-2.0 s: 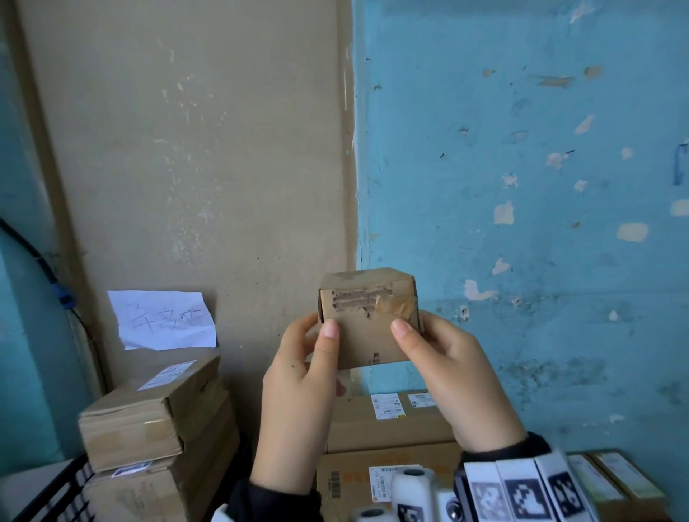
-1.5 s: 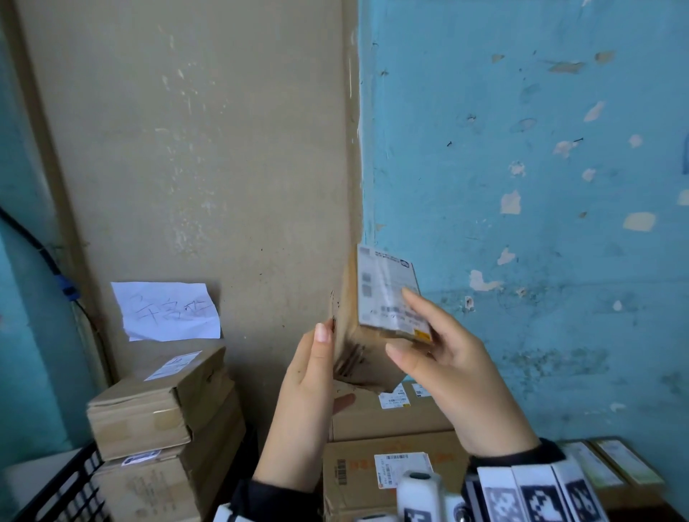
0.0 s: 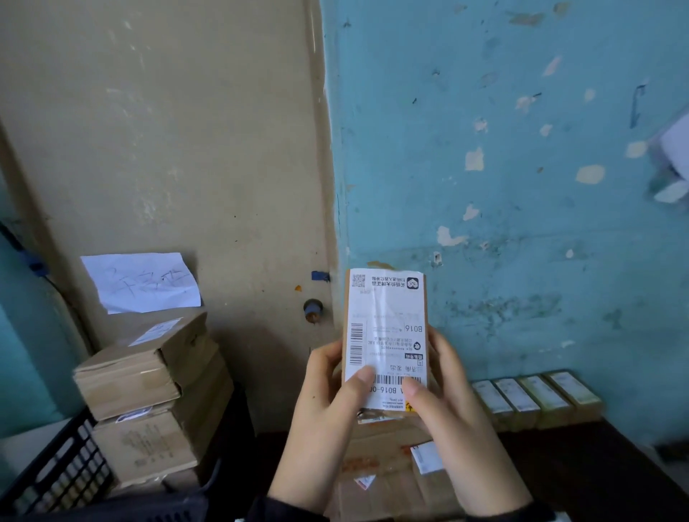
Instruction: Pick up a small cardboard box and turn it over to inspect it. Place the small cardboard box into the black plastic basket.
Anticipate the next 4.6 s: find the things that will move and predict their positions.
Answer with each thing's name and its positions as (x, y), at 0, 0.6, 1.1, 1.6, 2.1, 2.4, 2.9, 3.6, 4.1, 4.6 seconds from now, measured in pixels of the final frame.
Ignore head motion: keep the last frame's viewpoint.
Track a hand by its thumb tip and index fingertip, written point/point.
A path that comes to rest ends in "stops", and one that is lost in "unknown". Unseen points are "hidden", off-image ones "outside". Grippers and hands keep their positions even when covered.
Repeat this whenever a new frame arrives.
small cardboard box with B016 label: (385, 340) (260, 451) outside outside outside outside outside outside outside outside
left hand: (377, 376)/(362, 348) (245, 490)/(247, 448) outside outside outside outside outside outside outside outside
right hand: (397, 394)/(407, 325) (280, 520)/(294, 427) outside outside outside outside outside outside outside outside

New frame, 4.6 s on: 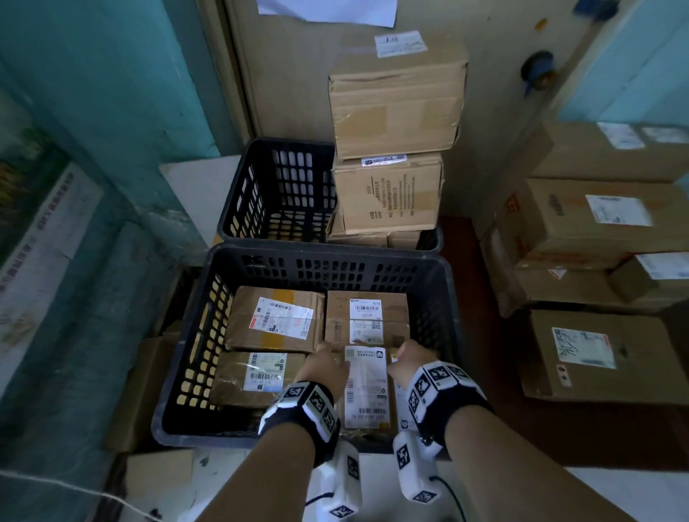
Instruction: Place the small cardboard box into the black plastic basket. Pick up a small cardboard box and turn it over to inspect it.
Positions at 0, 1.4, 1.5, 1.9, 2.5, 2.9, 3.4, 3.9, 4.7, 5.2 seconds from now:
small cardboard box with G036 label: (653, 278) (653, 278) (653, 278) (653, 278) (653, 278) (653, 278) (647, 279) (672, 281) outside hidden
left hand: (342, 357)/(326, 344) outside outside outside outside/(686, 225) (682, 252)/(657, 246) (653, 274)/(616, 271) (681, 280)/(661, 278) outside unknown
right hand: (388, 363)/(397, 359) outside outside outside outside outside (684, 272)/(679, 280) outside outside unknown

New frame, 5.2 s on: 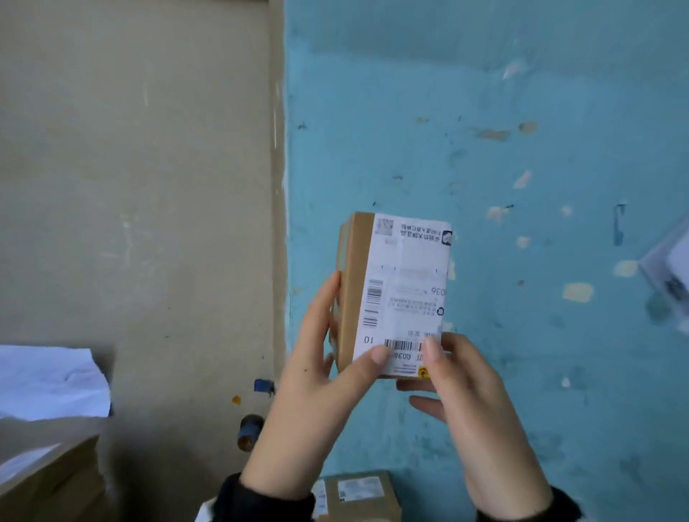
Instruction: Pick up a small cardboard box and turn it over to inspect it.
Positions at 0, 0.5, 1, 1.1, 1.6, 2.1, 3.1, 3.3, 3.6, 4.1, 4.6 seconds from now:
small cardboard box with G036 label: (393, 295) (419, 284) (411, 325) (408, 330) (394, 332) (386, 337) (391, 339) (388, 335) (385, 337) (388, 343) (397, 354)
left hand: (392, 359)/(352, 273) (419, 338)/(378, 258) (417, 386)/(373, 309) (414, 389)/(376, 312) (388, 382)/(366, 327) (398, 404)/(348, 324) (391, 407)/(365, 331) (380, 392)/(363, 344) (365, 371)/(339, 335) (399, 408)/(346, 338) (390, 414)/(363, 350)
right hand: (420, 342)/(407, 343) (473, 360)/(430, 308) (434, 386)/(414, 323) (432, 395)/(411, 329) (429, 410)/(427, 323) (395, 413)/(424, 334) (429, 412)/(417, 338) (434, 413)/(420, 332) (420, 395)/(431, 342) (399, 416)/(414, 331) (416, 423)/(411, 343)

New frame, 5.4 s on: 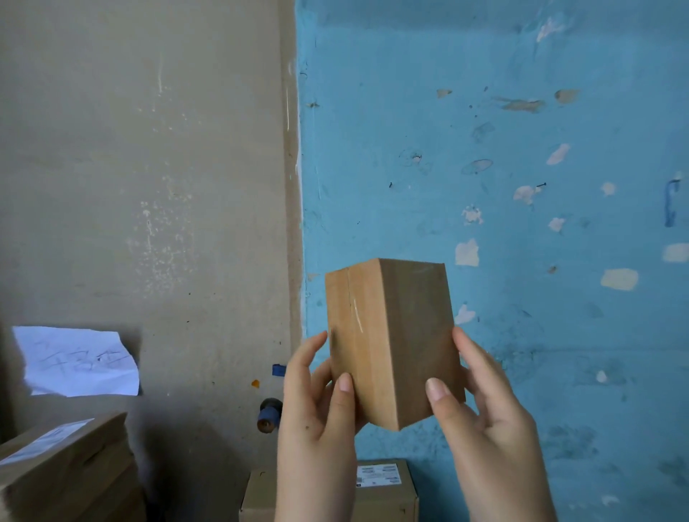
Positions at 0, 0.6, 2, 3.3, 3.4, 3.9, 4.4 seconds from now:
small cardboard box with G036 label: (392, 342) (404, 339) (401, 364) (400, 354) (402, 352) (404, 337) (401, 370)
left hand: (346, 376)/(339, 338) (396, 405)/(372, 346) (382, 395)/(371, 365) (371, 394)/(361, 366) (370, 395)/(357, 351) (413, 428)/(362, 339) (405, 400)/(364, 357)
right hand: (430, 396)/(450, 332) (431, 413)/(430, 329) (427, 404)/(414, 349) (429, 410)/(434, 357) (428, 407)/(430, 352) (459, 403)/(420, 345) (424, 426)/(428, 366)

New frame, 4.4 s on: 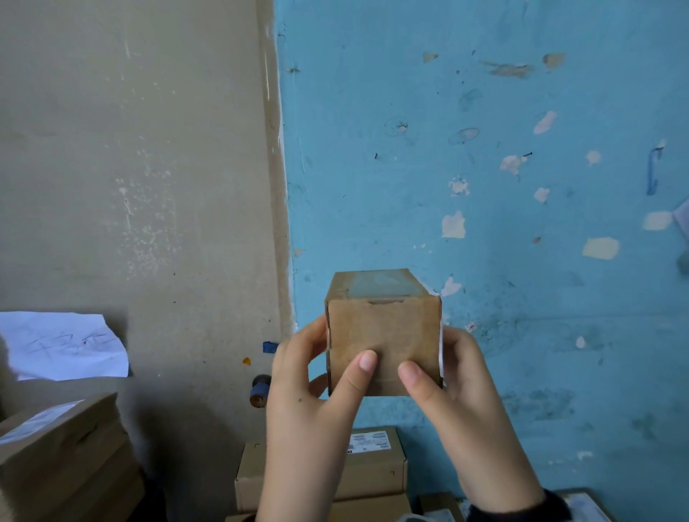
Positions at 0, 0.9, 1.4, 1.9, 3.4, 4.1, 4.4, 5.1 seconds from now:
small cardboard box with G036 label: (383, 334) (391, 331) (360, 348) (330, 355) outside (622, 418) (600, 408) outside
left hand: (387, 360)/(347, 323) (371, 369)/(343, 311) (314, 362)/(292, 356) (320, 393)/(290, 349) outside (649, 462)/(601, 414) (609, 444)/(595, 404) outside
right hand: (405, 384)/(411, 330) (420, 370)/(412, 310) (416, 382)/(414, 317) (357, 404)/(359, 362) outside (677, 483)/(676, 425) (654, 460)/(636, 407) outside

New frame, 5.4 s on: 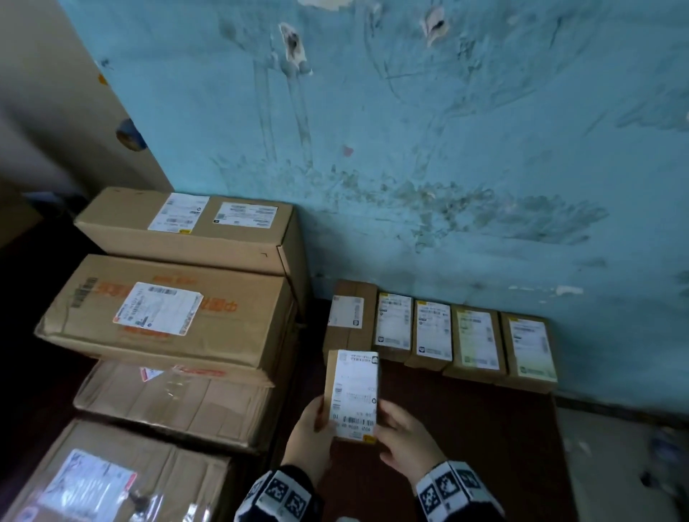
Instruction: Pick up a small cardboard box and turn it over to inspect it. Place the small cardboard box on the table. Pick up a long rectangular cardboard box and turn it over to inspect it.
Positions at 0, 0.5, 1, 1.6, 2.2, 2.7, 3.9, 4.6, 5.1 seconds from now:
small cardboard box with G036 label: (352, 395) (343, 404) (340, 395) (338, 411) (338, 411) (338, 411) (338, 411) hidden hidden
left hand: (331, 426)/(329, 400) (323, 429)/(323, 409) (342, 429)/(313, 398) (322, 423)/(311, 370) (283, 334)/(284, 191) outside outside (71, 316)/(62, 304) (73, 322)/(70, 308)
right hand: (370, 430)/(374, 400) (346, 437)/(350, 414) (346, 430)/(359, 405) (363, 403)/(381, 366) (448, 372)/(520, 204) outside/(308, 484) (78, 287)/(133, 244) (219, 322)/(275, 326) (224, 337)/(259, 333)

